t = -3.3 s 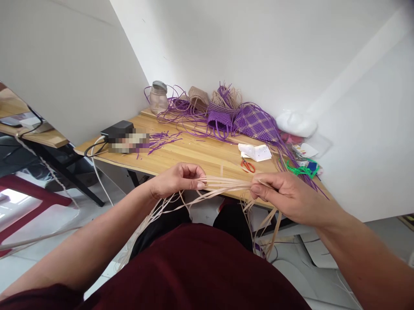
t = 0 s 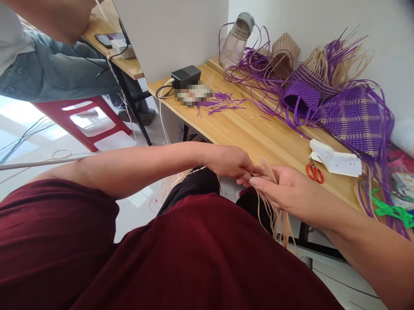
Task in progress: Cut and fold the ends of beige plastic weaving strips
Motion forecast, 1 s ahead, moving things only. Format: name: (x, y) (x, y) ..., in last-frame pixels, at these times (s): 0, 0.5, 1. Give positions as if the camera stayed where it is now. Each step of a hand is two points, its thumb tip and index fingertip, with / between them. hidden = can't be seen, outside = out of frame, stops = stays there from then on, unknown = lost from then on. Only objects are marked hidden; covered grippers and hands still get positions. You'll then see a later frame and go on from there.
bundle of beige plastic strips: (265, 183) (278, 162) (320, 183)
left hand: (245, 178)/(240, 187) (186, 158)/(191, 155) (169, 171)/(168, 170)
right hand: (244, 178)/(241, 181) (277, 160)/(279, 172) (351, 167)/(351, 203)

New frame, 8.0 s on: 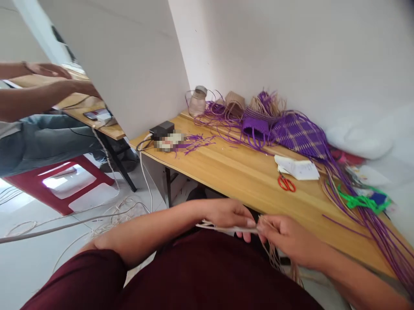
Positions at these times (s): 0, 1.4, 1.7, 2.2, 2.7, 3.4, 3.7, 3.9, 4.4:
bundle of beige plastic strips: (257, 229) (309, 204) (308, 206) (293, 229) (240, 234) (228, 208) (224, 201) (228, 197) (232, 194)
left hand: (257, 227)/(260, 243) (236, 204)/(226, 211) (220, 198)/(211, 205) (206, 198)/(196, 203) (217, 215)/(208, 219) (207, 193)/(211, 196) (204, 216)/(207, 211) (202, 197)/(205, 202) (198, 207)/(196, 201)

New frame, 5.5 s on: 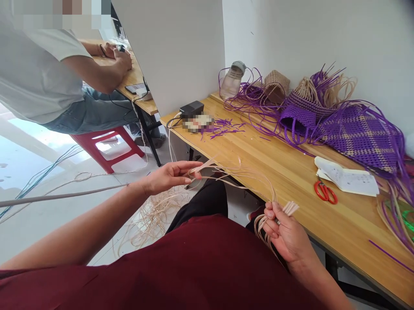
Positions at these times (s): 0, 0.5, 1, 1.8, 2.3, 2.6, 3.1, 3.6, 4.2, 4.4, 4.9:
bundle of beige plastic strips: (264, 184) (285, 198) (274, 197) (261, 209) (265, 211) (288, 248) (285, 247) (279, 227) (255, 214) (262, 228) (270, 231)
red-handled scissors: (325, 191) (325, 191) (325, 191) (325, 191) (325, 191) (326, 189) (315, 186) (273, 212) (279, 243) (288, 239) (302, 236)
left hand: (192, 180)/(202, 166) (153, 200)/(155, 202) unknown
right hand: (271, 200)/(266, 205) (290, 202)/(287, 207) (274, 203)/(270, 212) (273, 233)/(272, 249) (272, 234)/(264, 233) (315, 199)/(313, 202) (318, 191)/(331, 198) (284, 224)/(282, 221) (288, 267)/(276, 258) (309, 255)/(287, 249) (336, 244)/(290, 247)

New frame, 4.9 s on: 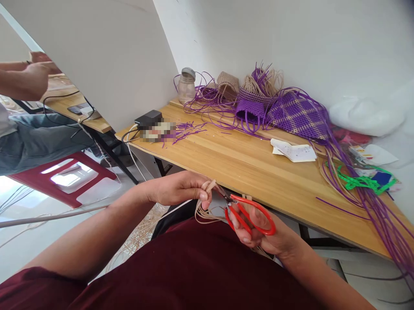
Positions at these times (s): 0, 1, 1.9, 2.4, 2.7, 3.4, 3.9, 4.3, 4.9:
bundle of beige plastic strips: (212, 216) (210, 217) (227, 221) (234, 221) (236, 214) (256, 225) (287, 221) (283, 224) (260, 183)
red-handled scissors: (245, 212) (239, 213) (236, 171) (248, 166) (256, 162) stops
left hand: (212, 196)/(207, 210) (215, 204)/(212, 220) (187, 175)/(186, 185) (207, 179)/(207, 189) (222, 179)/(226, 189) (235, 191)/(236, 204) (259, 182)/(258, 183) (286, 174)/(294, 168) (267, 151)/(264, 150)
right hand: (256, 209)/(237, 224) (241, 211)/(232, 227) (233, 173)/(241, 181) (244, 158)/(241, 164) (229, 173)/(220, 176) (257, 173)/(250, 180) (292, 174)/(281, 186) (286, 177)/(274, 188) (259, 150)/(257, 160)

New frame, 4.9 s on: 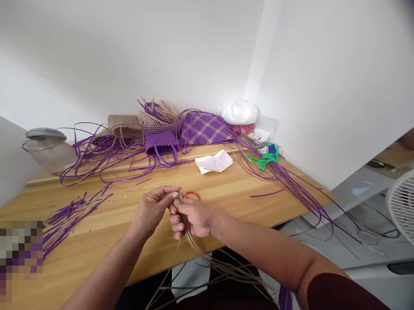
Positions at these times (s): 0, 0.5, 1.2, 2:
bundle of beige plastic strips: (191, 239) (191, 225) (191, 223) (190, 215)
right hand: (171, 198)/(175, 212) (174, 194)/(178, 202) (179, 192)/(175, 200) (180, 191)/(180, 200)

